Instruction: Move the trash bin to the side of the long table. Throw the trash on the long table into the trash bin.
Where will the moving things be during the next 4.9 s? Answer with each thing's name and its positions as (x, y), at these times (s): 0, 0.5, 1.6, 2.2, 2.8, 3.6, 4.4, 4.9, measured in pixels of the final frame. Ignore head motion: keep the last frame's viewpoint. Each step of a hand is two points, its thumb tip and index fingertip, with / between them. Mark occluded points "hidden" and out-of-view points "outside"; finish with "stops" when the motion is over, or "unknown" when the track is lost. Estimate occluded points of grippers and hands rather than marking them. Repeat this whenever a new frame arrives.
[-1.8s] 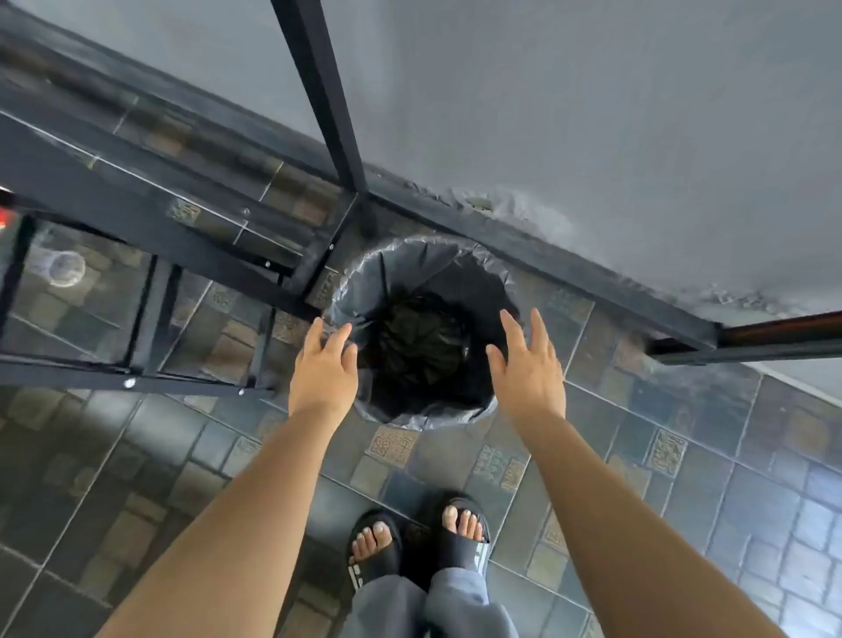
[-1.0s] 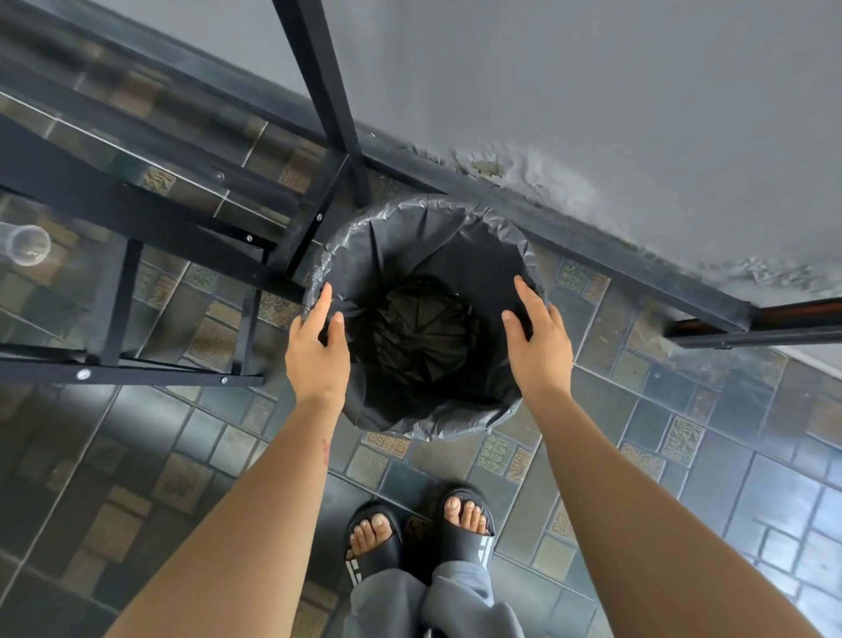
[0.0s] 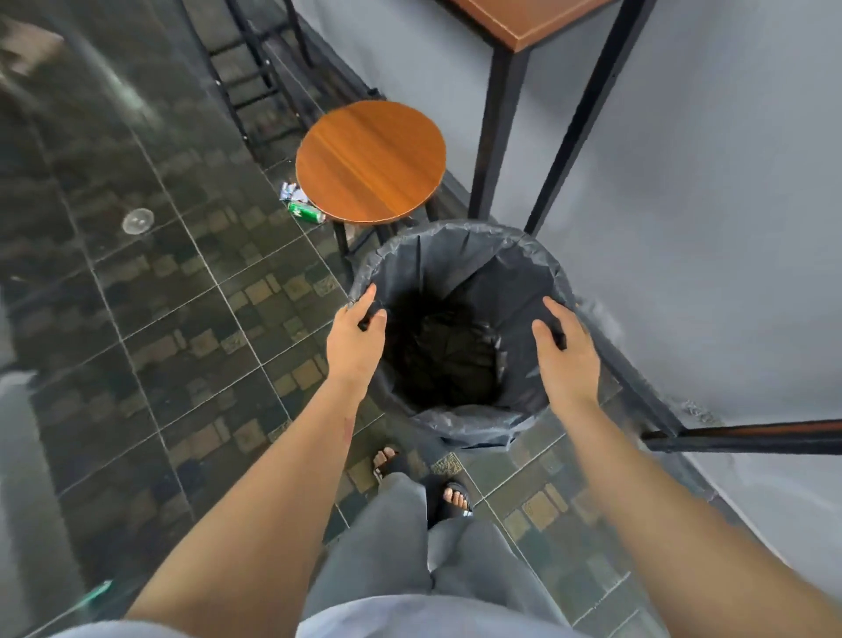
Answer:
trash bin with black liner: (460, 334) (230, 294) (177, 5) outside outside outside outside outside
white paper cup with tab: hidden outside outside outside outside outside (278, 76) (278, 76)
left hand: (378, 308)/(372, 283) (137, 301)/(117, 267) outside outside outside outside outside outside
right hand: (542, 322)/(547, 297) (305, 259)/(298, 228) outside outside outside outside outside outside

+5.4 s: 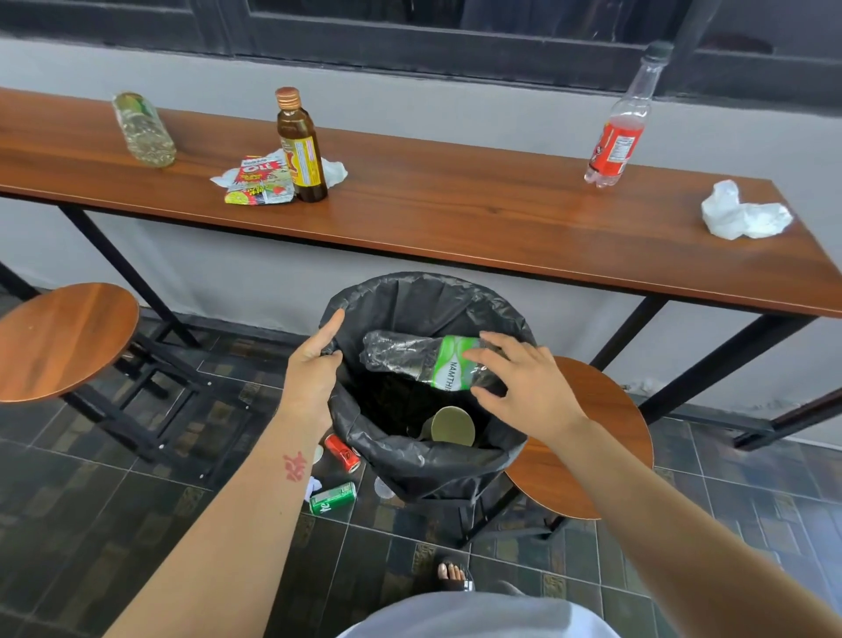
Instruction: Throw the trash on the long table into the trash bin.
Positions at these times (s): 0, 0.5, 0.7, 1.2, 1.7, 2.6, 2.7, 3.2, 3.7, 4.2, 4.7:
trash bin with black liner: (429, 388) (467, 384) (472, 382) (480, 372) (477, 376) (449, 380) (452, 380) (459, 369) (465, 359) (455, 368) (369, 394)
crushed green-label plastic bottle: (428, 360) (442, 393) stops
crumpled white tissue: (742, 214) (742, 214) (742, 214) (742, 208) (612, 204) (449, 368) stops
red-label clear bottle: (622, 132) (622, 132) (622, 132) (622, 132) (622, 132) (622, 132) (622, 132) (624, 131) (619, 131) (579, 163) (395, 282)
left hand: (337, 360)/(343, 313) (372, 339)/(383, 296) (383, 328)/(395, 286) (397, 320)/(410, 278) (387, 328)/(399, 283) (357, 341)/(365, 296) (359, 338)/(368, 293) (370, 333)/(384, 290) (380, 330)/(388, 289) (366, 336)/(375, 294) (263, 373)/(267, 323)
right hand: (476, 389)/(469, 355) (593, 272)/(617, 247) (655, 245)/(692, 212) (684, 225)/(697, 218) (613, 239)/(617, 222) (516, 298)/(515, 280) (549, 252)/(562, 228) (583, 175)/(645, 153) (593, 159)/(628, 149) (553, 197)/(587, 179) (391, 335)/(409, 278)

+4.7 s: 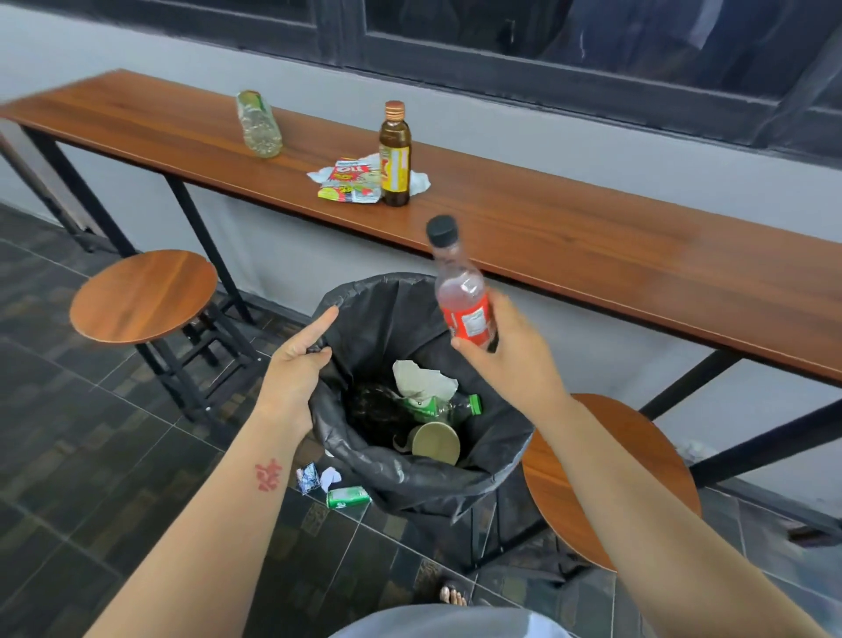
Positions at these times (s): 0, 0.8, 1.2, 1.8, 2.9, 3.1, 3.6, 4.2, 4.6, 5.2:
trash bin with black liner: (421, 395) (309, 398) (314, 351) (315, 327) (283, 339) (282, 333) (283, 318) (268, 316) (256, 319) (216, 301)
red-label clear bottle: (462, 293) (297, 321) (297, 321) (297, 321) (297, 321) (297, 321) (297, 321) (297, 321) hidden hidden
brown glass bottle with yellow label: (395, 157) (395, 157) (395, 157) (377, 148) (290, 351) stops
colorful snack wrapper with white napkin: (353, 180) (353, 180) (353, 180) (353, 180) (353, 180) (353, 180) (353, 166) (244, 260) (246, 323) (111, 247)
left hand: (329, 355)/(340, 310) (217, 361)/(226, 320) (229, 311)/(240, 272) (238, 289)/(248, 253) (207, 291)/(217, 256) (202, 287)/(213, 250) (206, 279)/(214, 242) (189, 277)/(194, 243) (167, 289)/(168, 249) (122, 287)/(116, 249)
right hand: (454, 342)/(479, 291) (324, 337)/(344, 293) (375, 181)/(432, 155) (352, 163)/(390, 140) (289, 250)/(311, 223) (322, 200)/(357, 167) (347, 186)/(363, 171) (316, 281)/(275, 263) (264, 341)/(271, 304) (275, 277)/(272, 257)

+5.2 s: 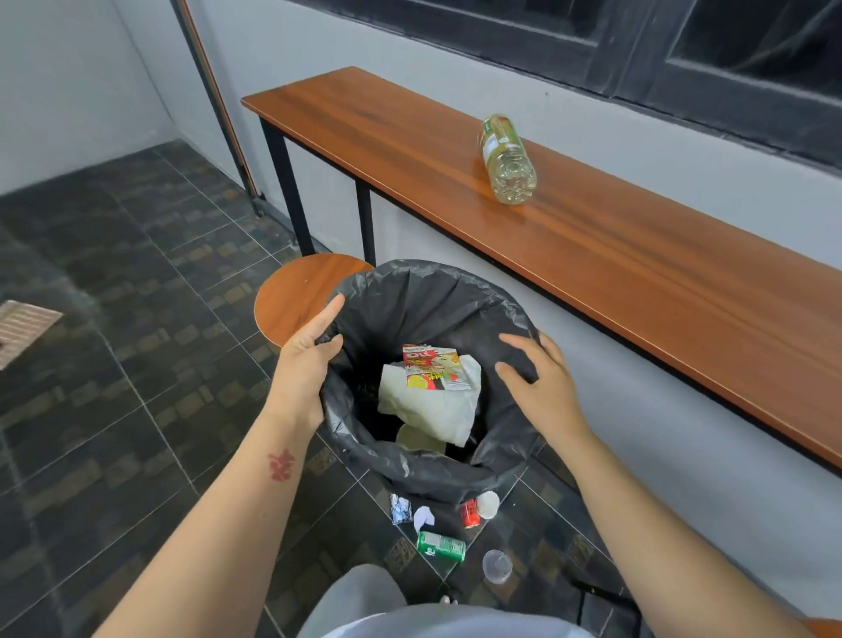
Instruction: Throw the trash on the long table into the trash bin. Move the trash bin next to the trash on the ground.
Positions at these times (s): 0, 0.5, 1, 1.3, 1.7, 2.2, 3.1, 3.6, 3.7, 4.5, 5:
trash bin with black liner: (429, 379) (375, 321) (365, 318) (368, 317) (366, 317) (364, 315) (361, 313) (361, 354) (367, 378) (341, 578) (316, 550)
yellow-capped plastic bottle: (507, 159) (507, 159) (507, 159) (507, 159) (472, 171) (374, 286) (325, 509) stops
left hand: (339, 340)/(345, 296) (285, 281)/(288, 238) (281, 272)/(284, 236) (278, 275)/(284, 238) (279, 276)/(283, 237) (276, 275)/(280, 234) (280, 271)/(290, 237) (272, 321)/(270, 282) (273, 346)/(270, 305) (250, 596)/(239, 555) (257, 567)/(247, 542)
right hand: (498, 363)/(499, 336) (431, 296)/(432, 277) (412, 252)/(427, 230) (475, 189)/(503, 146) (469, 199)/(485, 161) (389, 315)/(382, 281) (410, 294)/(429, 266) (423, 327)/(442, 295) (432, 348)/(448, 315) (387, 537)/(390, 501) (349, 520)/(352, 496)

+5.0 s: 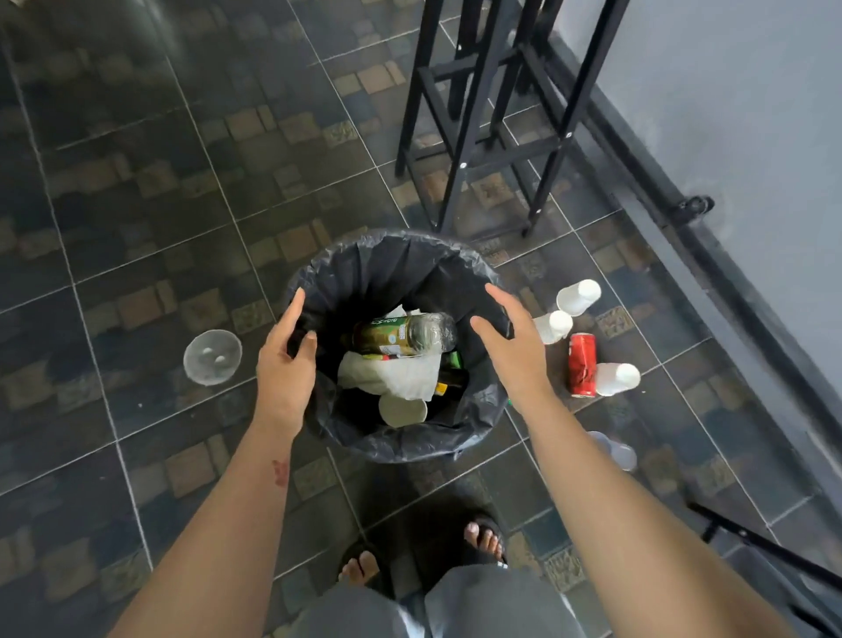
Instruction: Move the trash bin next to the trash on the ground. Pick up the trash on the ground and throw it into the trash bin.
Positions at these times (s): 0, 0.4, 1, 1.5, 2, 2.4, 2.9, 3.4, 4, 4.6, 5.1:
trash bin with black liner: (397, 345) (396, 306) (386, 294) stops
small blue wrapper: (490, 344) (490, 344) (490, 344) (490, 344) (490, 344) (494, 342) (499, 339) (520, 293) hidden hidden hidden
small crumpled white paper: (520, 362) (520, 362) (520, 362) (520, 362) (520, 362) (522, 366) (532, 368) (547, 317) hidden hidden hidden
left hand: (311, 332)/(300, 288) (332, 300)/(322, 269) (327, 278)/(309, 253) (502, 323)/(497, 294) (497, 351)/(481, 334) (486, 348)/(471, 336) (495, 347)/(484, 341) (509, 317)/(509, 294) (404, 313)/(389, 297) (542, 386)/(535, 353) (522, 406)/(531, 377)
right hand: (474, 317)/(485, 282) (449, 283)/(462, 259) (446, 280)/(467, 252) (529, 326)/(545, 301) (519, 363)/(518, 338) (533, 366)/(529, 351) (541, 367)/(541, 354) (553, 316)/(566, 303) (456, 305)/(449, 286) (553, 347)/(563, 326) (552, 337)/(565, 312)

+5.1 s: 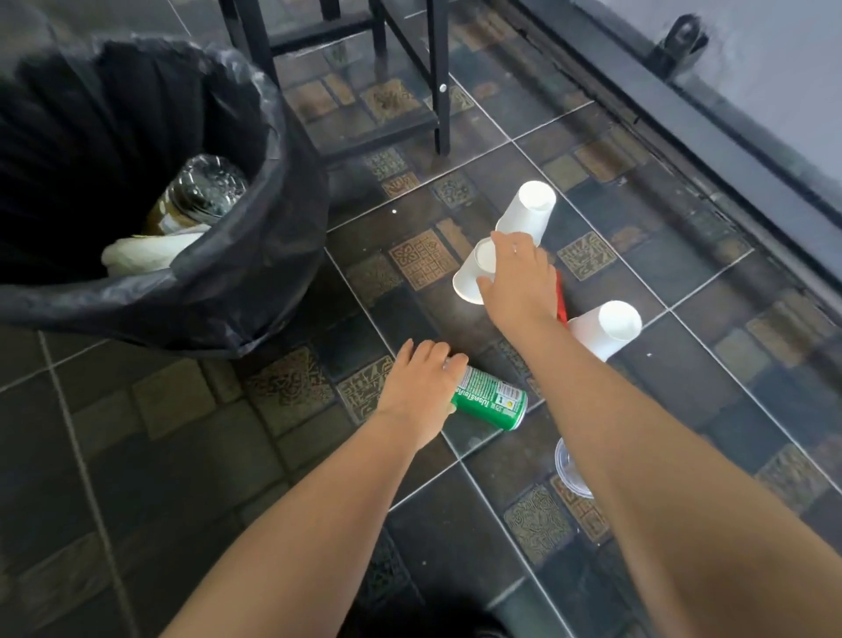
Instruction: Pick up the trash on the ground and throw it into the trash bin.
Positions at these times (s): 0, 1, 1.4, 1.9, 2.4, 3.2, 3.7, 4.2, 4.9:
trash bin with black liner: (155, 197) (155, 197) (155, 197) (155, 197) (152, 212) (312, 208) (301, 201) stops
green soda can: (482, 395) (59, 62) (114, 160) (244, 214) stops
white paper cup: (478, 271) (203, 33) (186, 198) (368, 222) stops
red soda can: (533, 301) (533, 301) (533, 301) (533, 301) (533, 301) (533, 301) (548, 313) (561, 324) (545, 301)
left hand: (452, 398)/(461, 348) (70, 131)/outside (87, 213)/outside outside outside (154, 160)/(88, 130) (312, 208)/(272, 140) (555, 353)/(531, 305) (555, 342)/(520, 310)
right hand: (485, 273)/(500, 227) (238, 78)/outside (214, 202)/(186, 123) (256, 134)/(290, 94) (245, 118)/(264, 81) (426, 153)/(460, 115) (504, 197)/(519, 164) (603, 325)/(633, 292) (603, 334)/(635, 295)

